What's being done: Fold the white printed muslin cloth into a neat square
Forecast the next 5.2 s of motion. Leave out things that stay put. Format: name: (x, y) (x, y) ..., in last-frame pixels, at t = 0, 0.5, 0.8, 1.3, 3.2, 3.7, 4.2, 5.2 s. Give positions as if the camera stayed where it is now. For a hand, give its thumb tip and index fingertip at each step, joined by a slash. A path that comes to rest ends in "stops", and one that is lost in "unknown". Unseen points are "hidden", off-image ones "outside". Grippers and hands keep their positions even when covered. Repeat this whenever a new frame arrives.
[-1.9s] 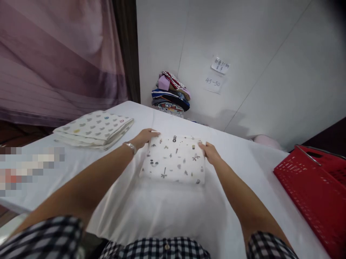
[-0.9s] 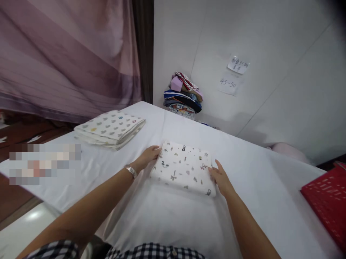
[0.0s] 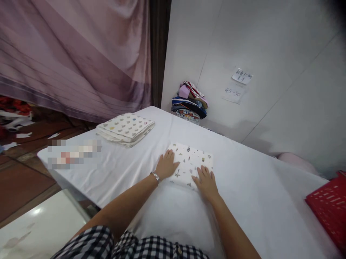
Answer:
white printed muslin cloth: (188, 165) (187, 167) (187, 166) (186, 165) (184, 171) stops
left hand: (179, 162)/(176, 153) (181, 152)/(176, 145) (179, 152)/(175, 145) (170, 161)/(162, 154) (179, 147)/(174, 143) (190, 187)/(191, 180) (194, 205)/(197, 200) (201, 189)/(197, 188)
right hand: (194, 176)/(197, 167) (197, 160)/(201, 152) (198, 160)/(202, 154) (209, 182)/(209, 174) (196, 194)/(204, 180) (202, 197)/(202, 190) (202, 210)/(200, 206) (202, 194)/(201, 197)

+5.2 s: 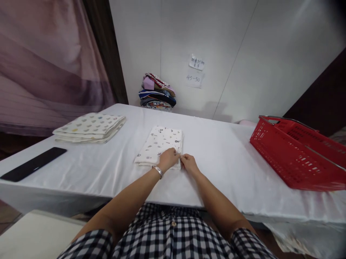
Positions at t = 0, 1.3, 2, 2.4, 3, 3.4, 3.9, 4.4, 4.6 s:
left hand: (179, 154)/(176, 155) (178, 154)/(176, 156) (168, 166)/(169, 163) (163, 166)/(167, 164) (172, 166)/(173, 162) (175, 169)/(176, 160) (180, 164)/(180, 154) (179, 165)/(181, 156) unknown
right hand: (180, 157)/(180, 160) (182, 159)/(181, 161) (178, 163)/(181, 167) (176, 169)/(176, 167) (176, 163)/(178, 167) (177, 145)/(181, 151) (178, 136)/(182, 140) (178, 135)/(181, 137) (179, 134)/(181, 137)

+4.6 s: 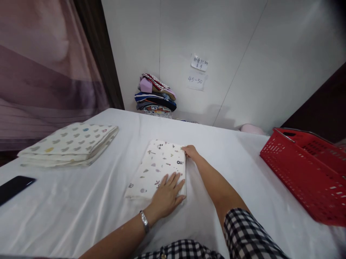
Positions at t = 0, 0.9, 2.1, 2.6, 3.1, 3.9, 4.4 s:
right hand: (182, 149)/(184, 152) (177, 149)/(178, 142) (172, 204)/(164, 192) (173, 203)/(163, 193) (154, 187)/(154, 171) (152, 152)/(158, 144) (166, 154)/(173, 146)

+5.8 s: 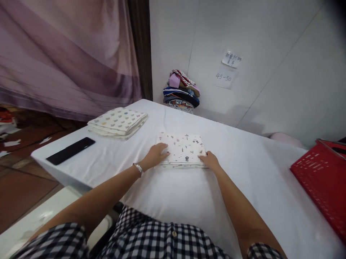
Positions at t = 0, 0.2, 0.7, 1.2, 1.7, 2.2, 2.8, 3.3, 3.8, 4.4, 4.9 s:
left hand: (168, 153)/(168, 147) (164, 159)/(165, 154) (168, 167)/(170, 162) (172, 166)/(173, 163) (175, 163)/(176, 165) (175, 166)/(176, 165) (173, 165)/(176, 166) (173, 166)/(175, 166) (168, 166)/(170, 165) (150, 163)/(151, 160) (154, 161)/(153, 158)
right hand: (200, 156)/(204, 155) (200, 160)/(206, 155) (195, 168)/(192, 164) (194, 168)/(191, 165) (194, 167)/(190, 165) (193, 169)/(190, 167) (194, 168)/(191, 168) (195, 168)/(190, 167) (198, 171)/(194, 168) (200, 171)/(197, 167) (204, 167)/(206, 160)

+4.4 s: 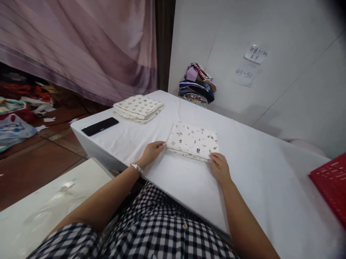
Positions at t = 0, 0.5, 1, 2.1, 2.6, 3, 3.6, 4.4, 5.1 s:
left hand: (165, 145)/(165, 144) (168, 145)/(167, 142) (168, 151)/(170, 141) (180, 143)/(178, 134) (187, 133)/(183, 126) (186, 134)/(182, 127) (203, 137)/(201, 130) (199, 145)/(198, 138) (193, 150)/(194, 148)
right hand: (211, 160)/(209, 156) (215, 157)/(218, 151) (214, 156)/(217, 150) (199, 145)/(205, 140) (202, 135)/(208, 131) (202, 136)/(208, 132) (203, 135)/(208, 131) (204, 145)/(209, 140) (210, 154)/(211, 148)

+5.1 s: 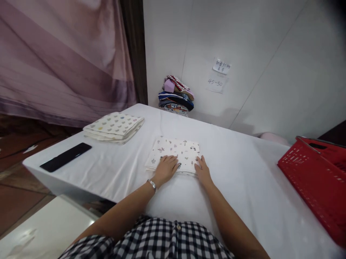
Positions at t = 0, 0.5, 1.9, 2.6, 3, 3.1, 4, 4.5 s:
left hand: (178, 164)/(179, 162) (153, 171)/(153, 160) (156, 163)/(160, 163) (156, 164)/(159, 164) (156, 164)/(160, 164) (156, 165)/(159, 164) (166, 173)/(173, 168) (169, 170)/(171, 163)
right hand: (196, 164)/(196, 157) (199, 164)/(204, 159) (183, 173)/(180, 175) (182, 174)/(179, 174) (183, 173)/(180, 174) (183, 173)/(179, 175) (177, 164)/(175, 158) (180, 155)/(181, 148)

